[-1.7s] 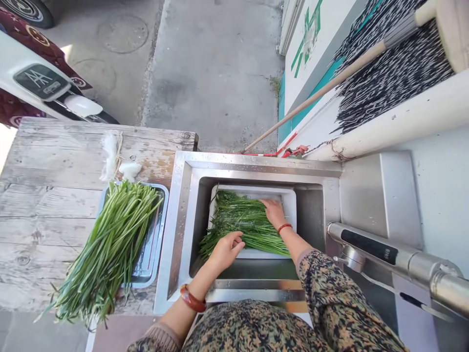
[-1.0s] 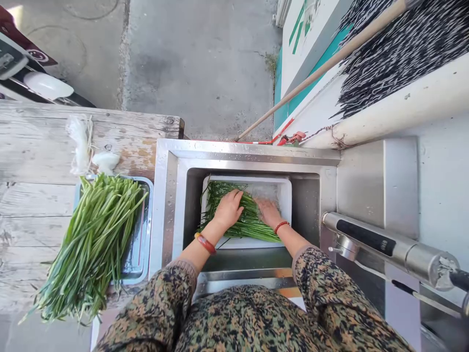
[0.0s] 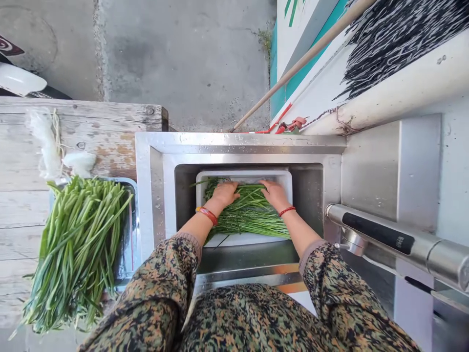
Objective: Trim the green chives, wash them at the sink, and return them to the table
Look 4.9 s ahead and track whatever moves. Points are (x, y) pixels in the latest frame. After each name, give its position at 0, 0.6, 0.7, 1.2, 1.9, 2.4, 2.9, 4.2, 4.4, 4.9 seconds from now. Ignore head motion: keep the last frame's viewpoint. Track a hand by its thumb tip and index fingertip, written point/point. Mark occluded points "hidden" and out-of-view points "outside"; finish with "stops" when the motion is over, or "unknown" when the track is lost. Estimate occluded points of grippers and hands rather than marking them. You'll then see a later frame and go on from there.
bunch of green chives: (248, 200) (247, 213) (247, 193) (247, 189) (243, 194) (247, 191) (242, 202) (246, 224) (243, 227) (248, 236)
left hand: (239, 202)/(238, 191) (237, 207)/(239, 196) (235, 196)/(237, 182) (224, 199)/(232, 184) (248, 201)/(248, 189) (253, 198)/(250, 179) (250, 216)/(250, 203) (269, 235)/(259, 210) (268, 239)/(256, 213) (273, 247)/(263, 225)
right hand: (259, 200)/(257, 188) (261, 207)/(252, 196) (263, 197)/(259, 182) (280, 190)/(276, 178) (256, 194)/(253, 190) (271, 194)/(263, 191) (269, 207)/(248, 202) (268, 246)/(263, 232) (286, 234)/(278, 232) (295, 237)/(288, 232)

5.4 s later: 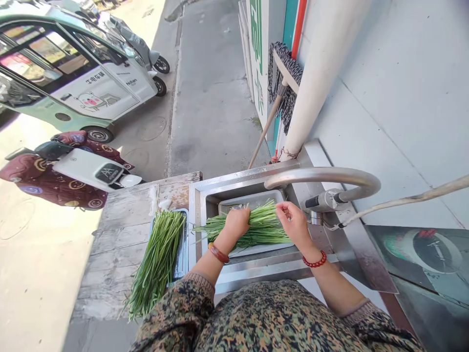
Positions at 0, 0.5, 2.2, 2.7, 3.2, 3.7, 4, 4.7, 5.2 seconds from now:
bunch of green chives: (245, 221) (239, 223) (227, 212) (220, 208) (233, 220) (223, 211) (235, 218) (258, 228) (243, 229)
left hand: (248, 225)/(251, 217) (250, 234)/(259, 224) (238, 208)/(237, 206) (237, 202)/(235, 203) unknown
right hand: (272, 212)/(270, 207) (251, 244)/(248, 238) (244, 220)/(241, 203) (241, 219)/(238, 200) (253, 220)/(247, 213) (250, 237)/(244, 209) (267, 236)/(259, 218) (274, 238)/(267, 229) (249, 258)/(254, 250)

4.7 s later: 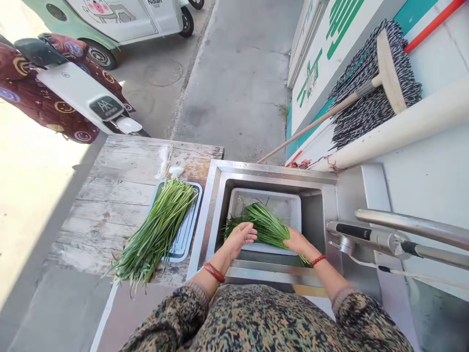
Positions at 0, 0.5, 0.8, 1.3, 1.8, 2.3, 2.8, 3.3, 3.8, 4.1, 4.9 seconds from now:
bunch of green chives: (270, 227) (272, 231) (217, 208) (121, 251) (150, 238) (162, 225) (168, 221) stops
bunch of green chives: hidden hidden hidden hidden hidden (260, 228) (260, 228) (258, 220) stops
bunch of green chives: (245, 231) (245, 231) (245, 231) (245, 231) (245, 231) (245, 231) (245, 231) (260, 233) (260, 230) stops
left hand: (253, 223)/(252, 226) (268, 250)/(275, 238) (233, 276)/(234, 238) (125, 271)/(85, 246) (171, 241)/(156, 225) (184, 236)/(163, 221) (207, 222)/(196, 206) (257, 229)/(257, 220) (254, 223)/(253, 216) (253, 222)/(253, 215) (252, 211)/(251, 206)
right hand: (285, 242)/(278, 230) (273, 266)/(275, 256) (233, 243)/(227, 229) (146, 232)/(127, 233) (188, 218)/(163, 205) (274, 216)/(276, 205) (278, 220)/(277, 209) (271, 212)/(267, 203) (272, 221)/(268, 209) (275, 212)/(271, 205) (279, 222)/(269, 213)

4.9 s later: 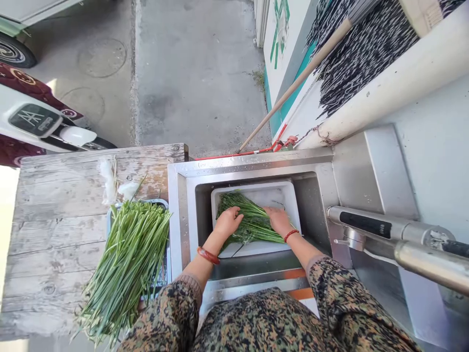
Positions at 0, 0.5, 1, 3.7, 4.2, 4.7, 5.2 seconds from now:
bunch of green chives: (251, 215) (254, 210) (255, 207) hidden (292, 221) (282, 227) (279, 240)
left hand: (240, 215)/(239, 208) (233, 193)/(233, 185) (270, 201)/(274, 193) unknown
right hand: (273, 217)/(261, 208) (283, 210)/(284, 200) (276, 218)/(277, 222) (300, 252)/(310, 213) (300, 250)/(292, 243) (280, 244)/(284, 240) (283, 274)/(282, 251)

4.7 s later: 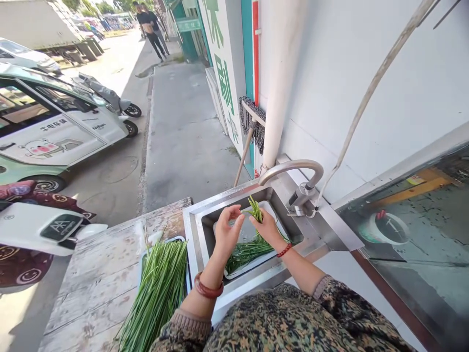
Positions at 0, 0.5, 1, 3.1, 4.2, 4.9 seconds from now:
left hand: (243, 214)/(241, 206) (231, 207)/(234, 208) (209, 206)/(212, 207) unknown
right hand: (251, 218)/(255, 218) (249, 222)/(251, 218) (257, 210)/(257, 215) (268, 224)/(268, 226) (254, 220)/(257, 222) (249, 223)/(251, 225)

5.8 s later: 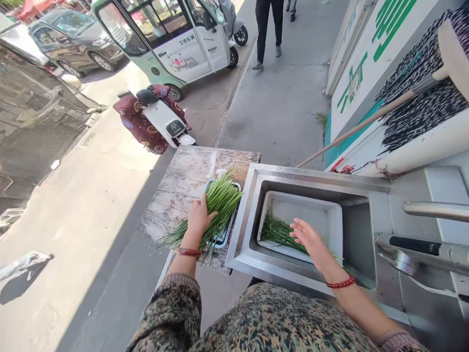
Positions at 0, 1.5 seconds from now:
bunch of green chives: (286, 235) (297, 217)
left hand: (215, 210)/(207, 196) (286, 216)/(287, 205)
right hand: (296, 228)/(294, 220) (307, 229)/(303, 211)

